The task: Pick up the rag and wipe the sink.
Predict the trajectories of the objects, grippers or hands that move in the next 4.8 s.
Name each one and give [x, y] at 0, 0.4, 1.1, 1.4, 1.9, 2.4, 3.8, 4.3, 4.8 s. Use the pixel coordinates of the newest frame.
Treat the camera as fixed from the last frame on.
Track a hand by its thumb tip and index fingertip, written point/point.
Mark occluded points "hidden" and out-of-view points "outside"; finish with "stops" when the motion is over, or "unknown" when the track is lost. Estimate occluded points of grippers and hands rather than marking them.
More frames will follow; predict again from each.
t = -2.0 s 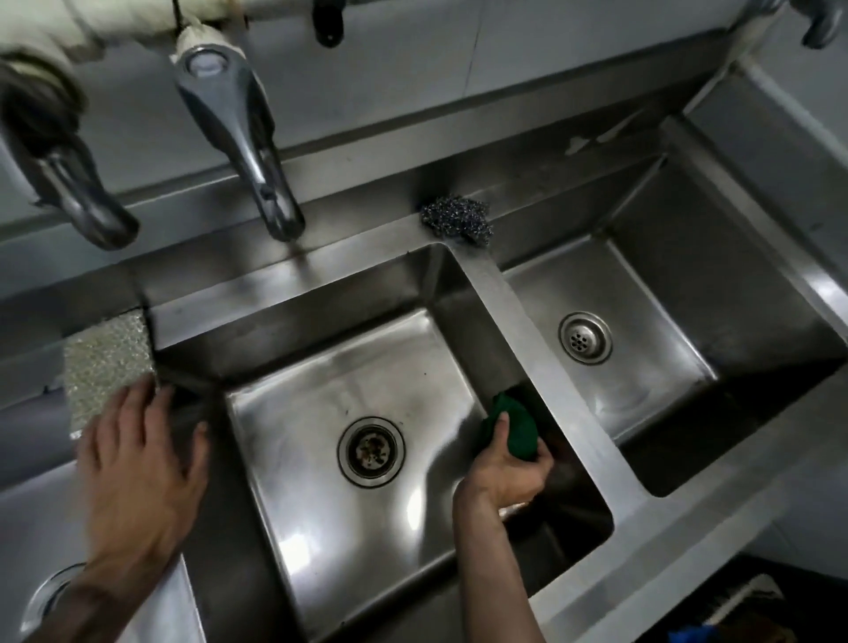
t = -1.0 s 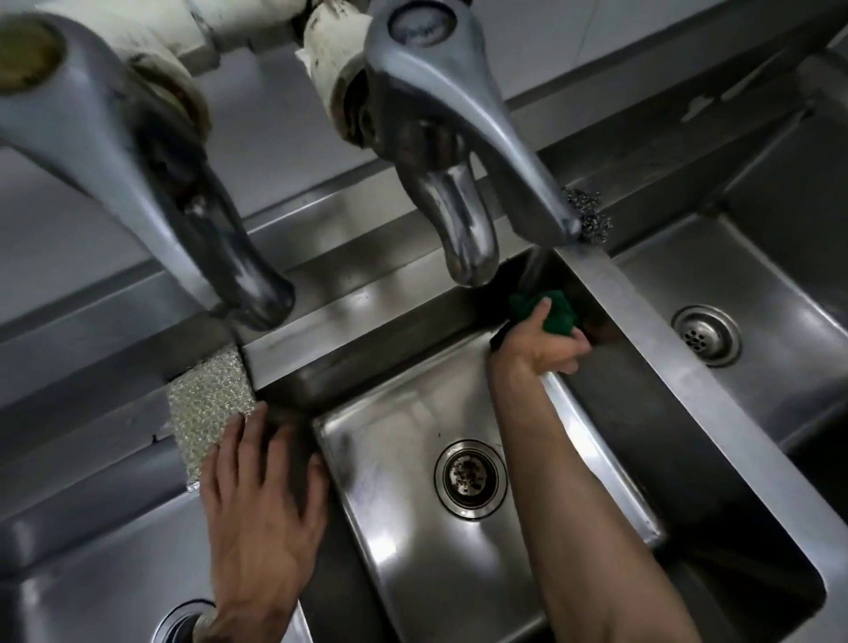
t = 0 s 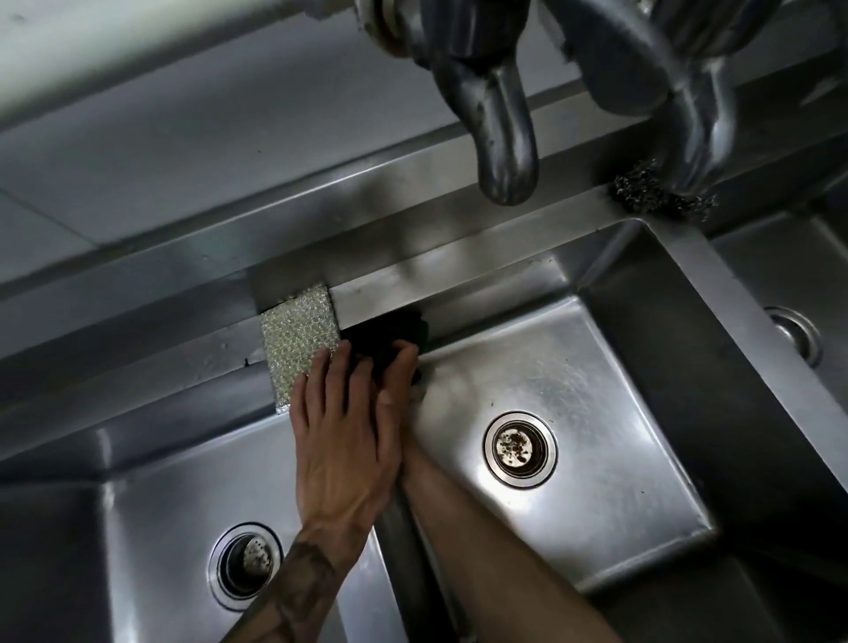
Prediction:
dark green rag: [463, 314] [377, 340] [696, 492] outside outside outside [651, 283] [679, 286] [696, 275]
left hand: [377, 392]/[361, 364] [378, 393]/[363, 360] [532, 467]/[490, 403] [774, 438]/[672, 376] outside [837, 292]/[754, 265] [753, 269]/[698, 246] stops

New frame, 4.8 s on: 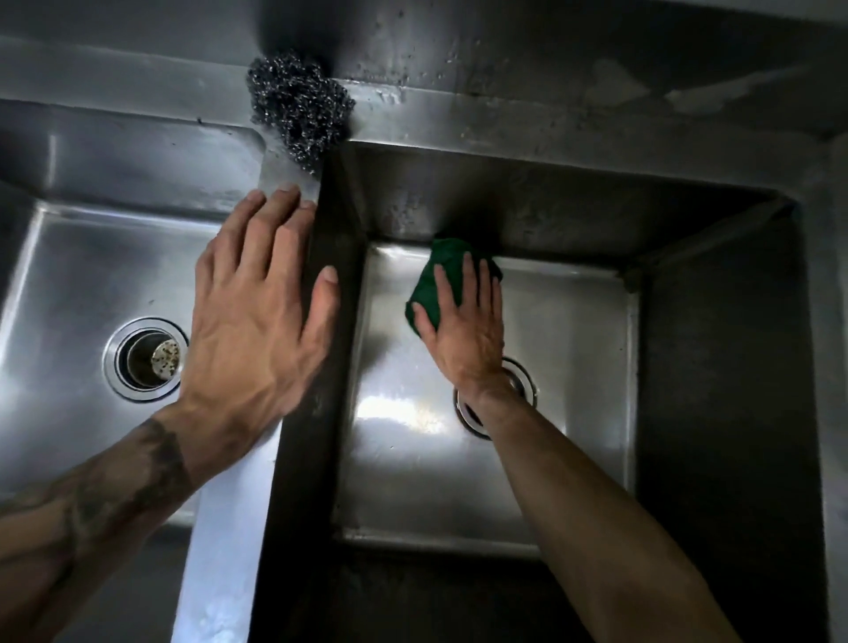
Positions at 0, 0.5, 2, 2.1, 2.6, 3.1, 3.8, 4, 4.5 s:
dark green rag: [450, 284] [589, 317] [384, 482] [389, 482] [470, 473] [555, 466] [580, 331] [576, 327] [529, 347]
left hand: [324, 265]/[298, 208] [327, 265]/[300, 206] [293, 356]/[265, 295] [294, 353]/[266, 292] [300, 353]/[269, 296] [302, 355]/[271, 298] stops
right hand: [421, 302]/[445, 267] [572, 316]/[600, 289] [366, 533]/[351, 480] [382, 533]/[364, 480] [451, 520]/[442, 459] [536, 495]/[544, 439] [558, 321]/[588, 288] [542, 332]/[575, 296] [518, 350]/[537, 317]

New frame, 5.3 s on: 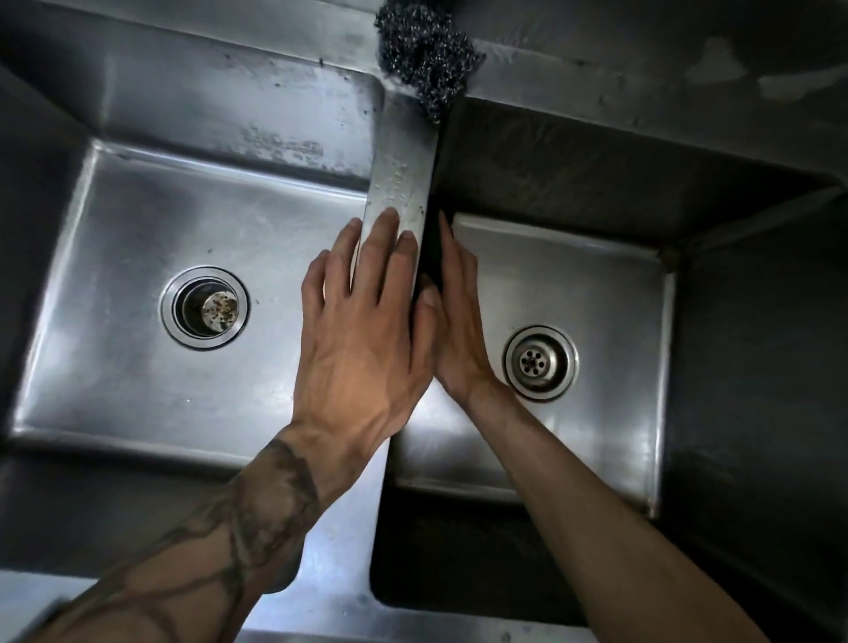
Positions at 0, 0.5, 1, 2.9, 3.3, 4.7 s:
dark green rag: [432, 255] [435, 267] [425, 277] [702, 544] [691, 493] hidden
left hand: [415, 288]/[397, 241] [404, 291]/[397, 243] [404, 294]/[400, 238] [455, 505]/[438, 436] [459, 396]/[444, 339] [502, 262]/[480, 241]
right hand: [430, 278]/[447, 223] [421, 287]/[427, 243] [398, 329]/[407, 282] [709, 530]/[686, 496] [728, 486]/[716, 510] unknown

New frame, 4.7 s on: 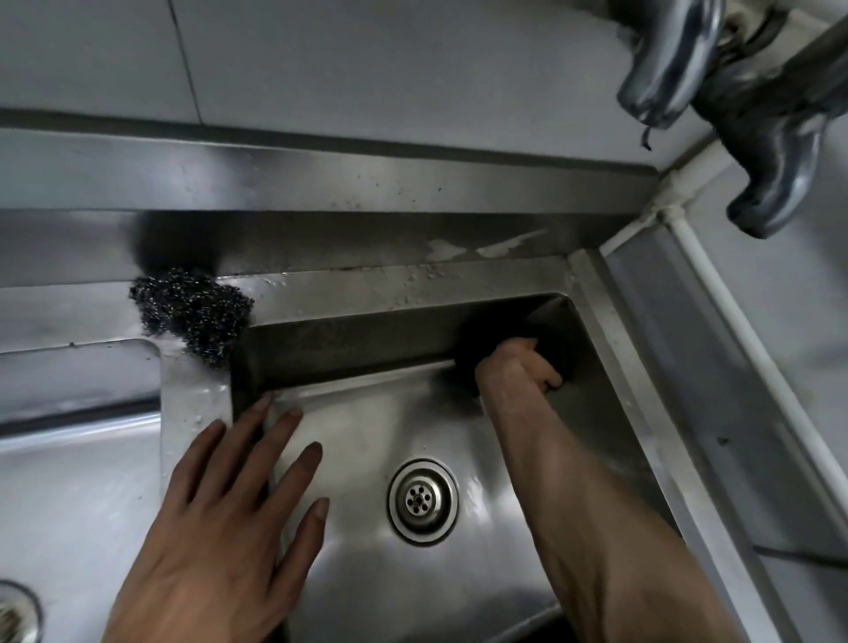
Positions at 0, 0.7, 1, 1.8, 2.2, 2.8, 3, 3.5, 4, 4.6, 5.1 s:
dark green rag: hidden hidden [494, 340] [471, 276] [459, 289] [606, 341] [640, 423] outside outside outside outside
left hand: [325, 487]/[307, 449] [320, 495]/[308, 448] [318, 496]/[307, 449] [314, 498]/[304, 449] [314, 498]/[303, 447] [316, 499]/[298, 446] [307, 501]/[295, 449] outside/[224, 565] outside outside outside

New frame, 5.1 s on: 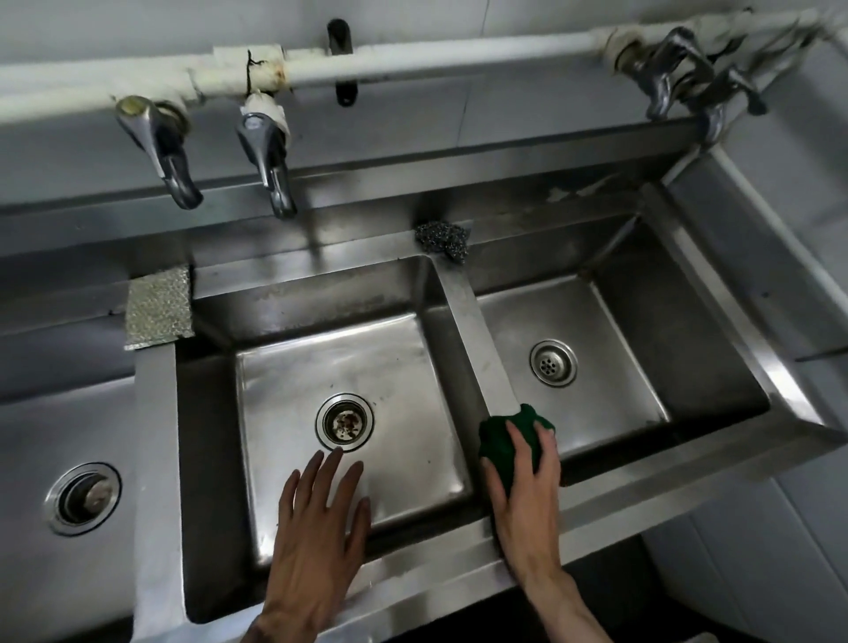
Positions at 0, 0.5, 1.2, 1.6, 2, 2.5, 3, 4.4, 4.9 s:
dark green rag: [514, 440] [450, 294] [501, 499] [189, 629] [186, 555] [147, 351] [148, 617] outside outside
left hand: [361, 503]/[356, 471] [341, 425]/[329, 392] [190, 462]/[185, 422] [173, 472]/[174, 431] [148, 458]/[160, 423] [103, 425]/[110, 398] [30, 515]/[45, 470] outside outside
right hand: [486, 470]/[508, 426] [431, 311]/[448, 287] [487, 535]/[510, 524] outside/[189, 610] [146, 586]/[190, 522] [128, 363]/[132, 337] outside/[152, 631] outside outside

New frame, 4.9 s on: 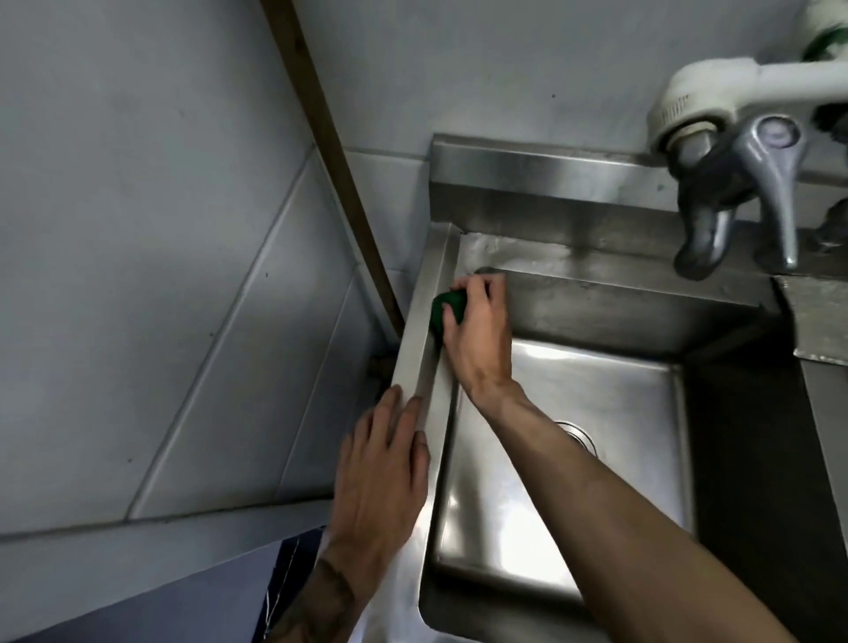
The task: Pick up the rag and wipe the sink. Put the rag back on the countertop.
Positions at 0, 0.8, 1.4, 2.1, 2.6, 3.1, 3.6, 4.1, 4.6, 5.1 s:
dark green rag: [450, 313] [523, 273] [640, 312] [732, 371] outside hidden hidden hidden hidden hidden
left hand: [416, 438]/[412, 404] [429, 410]/[423, 374] [430, 412]/[422, 379] [511, 410]/[493, 399] outside unknown
right hand: [446, 312]/[453, 288] [564, 240]/[571, 233] [706, 250]/[717, 261] [760, 329]/[779, 331] outside unknown

